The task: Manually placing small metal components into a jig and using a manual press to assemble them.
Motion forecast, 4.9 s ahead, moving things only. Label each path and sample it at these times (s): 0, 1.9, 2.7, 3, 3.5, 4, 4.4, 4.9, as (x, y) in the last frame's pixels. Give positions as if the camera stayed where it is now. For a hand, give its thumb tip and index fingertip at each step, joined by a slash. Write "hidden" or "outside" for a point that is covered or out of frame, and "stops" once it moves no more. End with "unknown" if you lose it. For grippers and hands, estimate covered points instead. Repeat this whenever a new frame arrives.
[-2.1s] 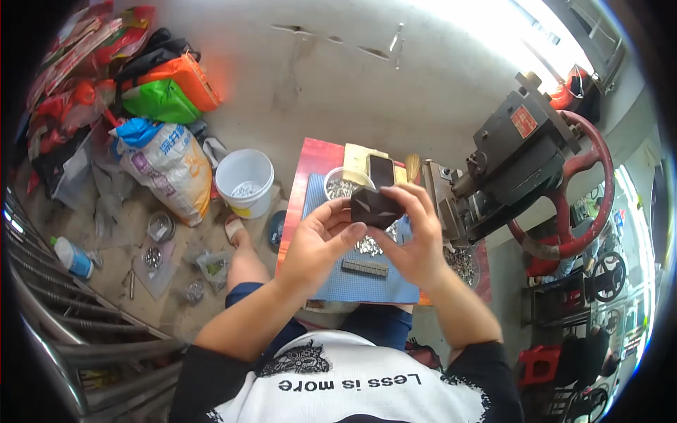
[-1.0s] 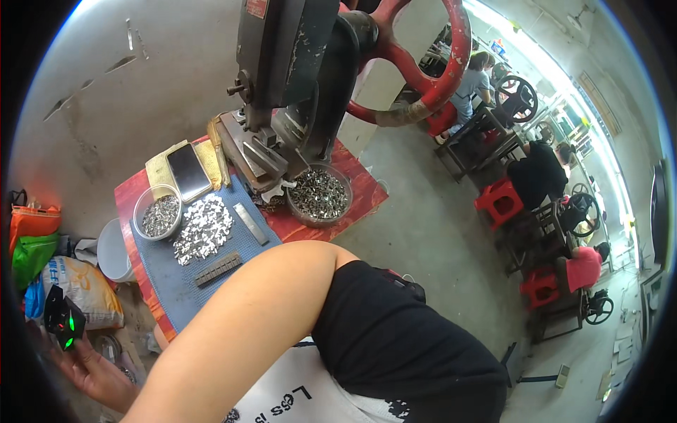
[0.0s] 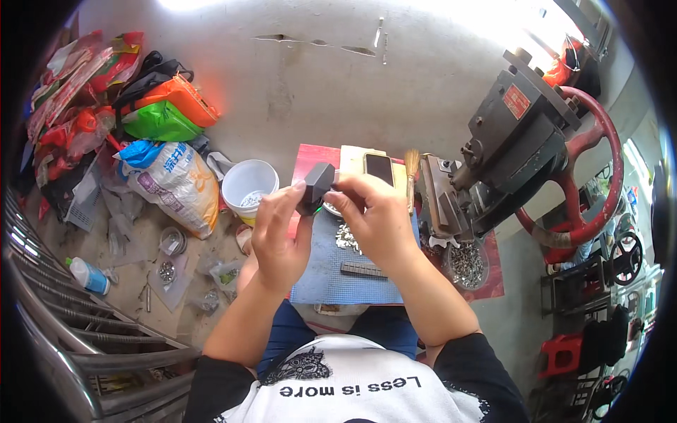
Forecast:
flat gray metal strip: hidden (414, 258) (411, 244) stops
left hand: (305, 214)/(302, 184) (349, 278)/(341, 251) (369, 255)/(371, 252) (373, 252)/(374, 246) (344, 253)/(342, 248) (342, 253)/(341, 248) (343, 267)/(341, 262) (354, 253)/(356, 248)
right hand: (324, 203)/(336, 182) (411, 241)/(412, 235) (400, 257)/(402, 251) (385, 270)/(385, 264) (389, 274)/(389, 268) (388, 254)/(390, 250) (386, 272)/(388, 265) (374, 256)/(376, 251)

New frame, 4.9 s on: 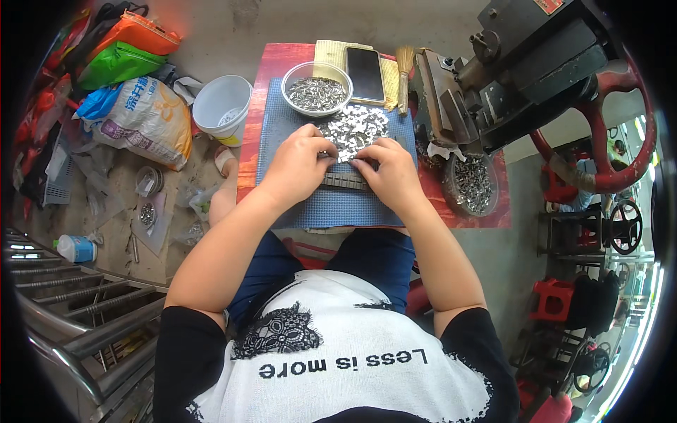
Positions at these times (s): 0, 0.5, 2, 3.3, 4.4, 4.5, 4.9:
left hand: (331, 161)/(333, 155) (333, 163)/(334, 156) (331, 180)/(329, 174) (325, 160)/(322, 154) (311, 97)/(317, 91) (313, 101)/(317, 96) (321, 99)/(325, 90)
right hand: (356, 164)/(360, 159) (365, 180)/(366, 171) (358, 182)/(358, 173) (350, 186)/(349, 178) (364, 193)/(369, 179) (362, 191)/(367, 174) (327, 89)/(337, 90)

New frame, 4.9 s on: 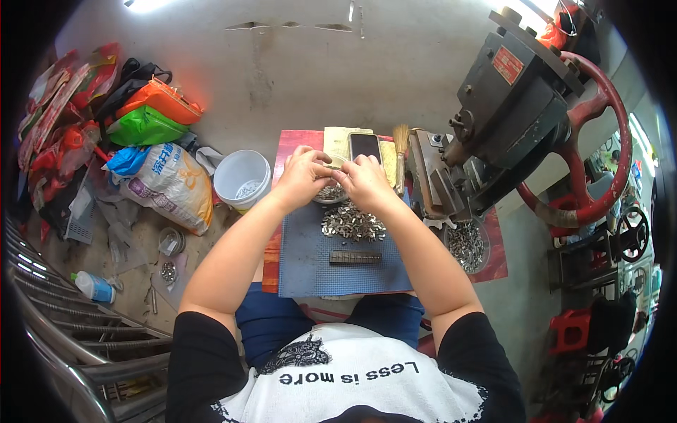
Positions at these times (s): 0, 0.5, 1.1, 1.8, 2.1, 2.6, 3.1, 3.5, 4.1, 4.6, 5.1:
dark slotted metal jig bar: (354, 258) (354, 258) (354, 258) (354, 258) (354, 258) (336, 253) (339, 252) (342, 254) (345, 254) (352, 255) (354, 253)
pinch of small silver metal components: (334, 172) (329, 169) (326, 166) (329, 162) (323, 170) (336, 248) (339, 249) (349, 247) (359, 249) (368, 248) (378, 246)
left hand: (331, 184)/(334, 176) (333, 181)/(335, 172) (331, 175)/(332, 172) (332, 173)/(326, 168) (328, 177)/(312, 162) (340, 266)/(327, 251) (337, 260)/(328, 251) stops
right hand: (335, 176)/(344, 175) (332, 171)/(338, 170) (328, 166)/(330, 165) (328, 161)/(331, 165) (325, 171)/(330, 174) (338, 249)/(346, 242) (344, 250)/(349, 242) (351, 251)/(355, 245) (362, 252)/(363, 243) (370, 251)/(374, 245) (378, 251)/(382, 246)

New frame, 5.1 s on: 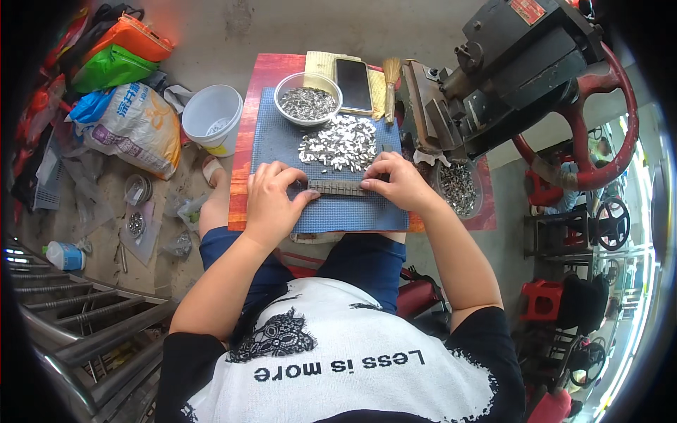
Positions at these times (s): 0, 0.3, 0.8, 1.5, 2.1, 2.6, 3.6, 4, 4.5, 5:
dark slotted metal jig bar: (336, 187) (337, 190) (335, 191) (333, 192) (339, 197) (441, 125) (424, 120) (428, 120) (435, 116) (437, 114)
flat gray metal strip: hidden hidden (388, 163) (333, 186) (340, 190) (443, 118) (433, 119) (436, 119) (436, 112) (438, 110)
pinch of small silver metal components: (363, 181) (348, 129) hidden hidden hidden hidden hidden hidden hidden hidden
left hand: (315, 194)/(303, 183) (316, 196)/(306, 184) (313, 195)/(305, 183) (310, 186)/(306, 181) (318, 195)/(314, 179) (446, 156)/(431, 87) (437, 149)/(417, 79) (437, 149)/(413, 81) (438, 134)/(413, 61) (445, 131)/(426, 62)
right hand: (363, 186)/(368, 181) (347, 133)/(351, 131) (387, 172)/(398, 165) (354, 196)/(351, 182) (358, 204)/(358, 191) (449, 131)/(456, 128) (553, 189)/(566, 204) (535, 156)/(540, 157) (595, 154)/(595, 152) (554, 163)/(557, 168)

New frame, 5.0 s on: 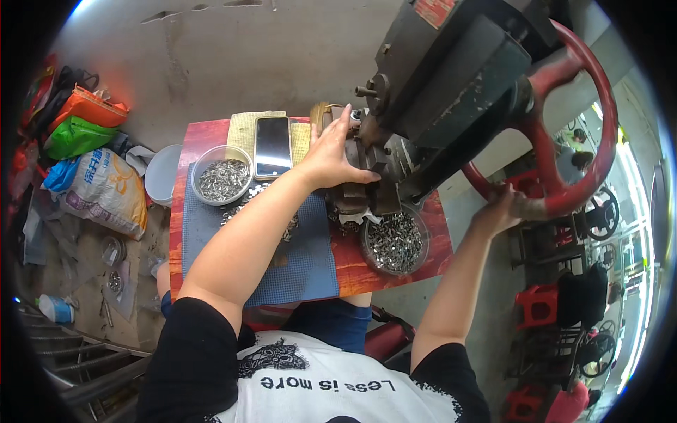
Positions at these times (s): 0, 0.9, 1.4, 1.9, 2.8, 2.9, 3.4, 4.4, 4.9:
dark slotted metal jig bar: (362, 161) (374, 182) (379, 230) (402, 222) (262, 263) stops
flat gray metal strip: (362, 157) (376, 180) (377, 221) (311, 234) (304, 230) (303, 229) (298, 226) stops
left hand: (372, 179)/(345, 104) (387, 216)/(344, 124) (377, 262)/(370, 178) (313, 256)/(303, 210) (240, 256)/(238, 247) (247, 249)/(246, 243) (240, 262)/(238, 256) (237, 263)/(234, 257) (236, 267)/(236, 261)
right hand: (511, 184)/(516, 188) (475, 193)/(471, 188) (409, 227)/(415, 221) (409, 225)/(396, 225) (280, 243)/(283, 237) (283, 240)/(285, 233) (288, 269)/(290, 261) (282, 267)/(283, 259) (276, 246)/(277, 239)

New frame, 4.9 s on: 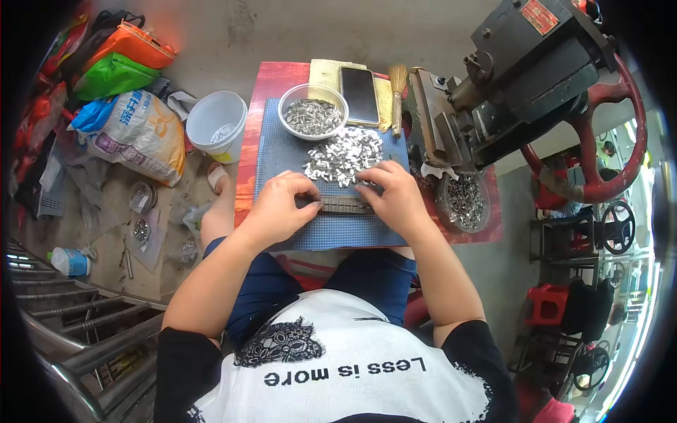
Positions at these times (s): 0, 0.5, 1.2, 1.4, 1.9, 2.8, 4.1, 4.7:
dark slotted metal jig bar: (344, 205) (339, 204) (338, 205) (338, 205) (338, 203) (335, 204) (329, 205) (348, 205)
left hand: (317, 206)/(316, 200) (325, 179)/(323, 170) (322, 189)/(322, 182) (325, 191)/(324, 184) (325, 198)/(321, 192) (322, 197)/(322, 190) (318, 194)/(317, 189) (323, 205)/(323, 196)
right hand: (361, 189)/(362, 182) (361, 203)/(362, 195) (351, 187)/(355, 181) (356, 191)/(357, 182) (356, 211)/(354, 205) (347, 208)/(347, 201) (341, 205)/(340, 198) (360, 180)/(364, 173)

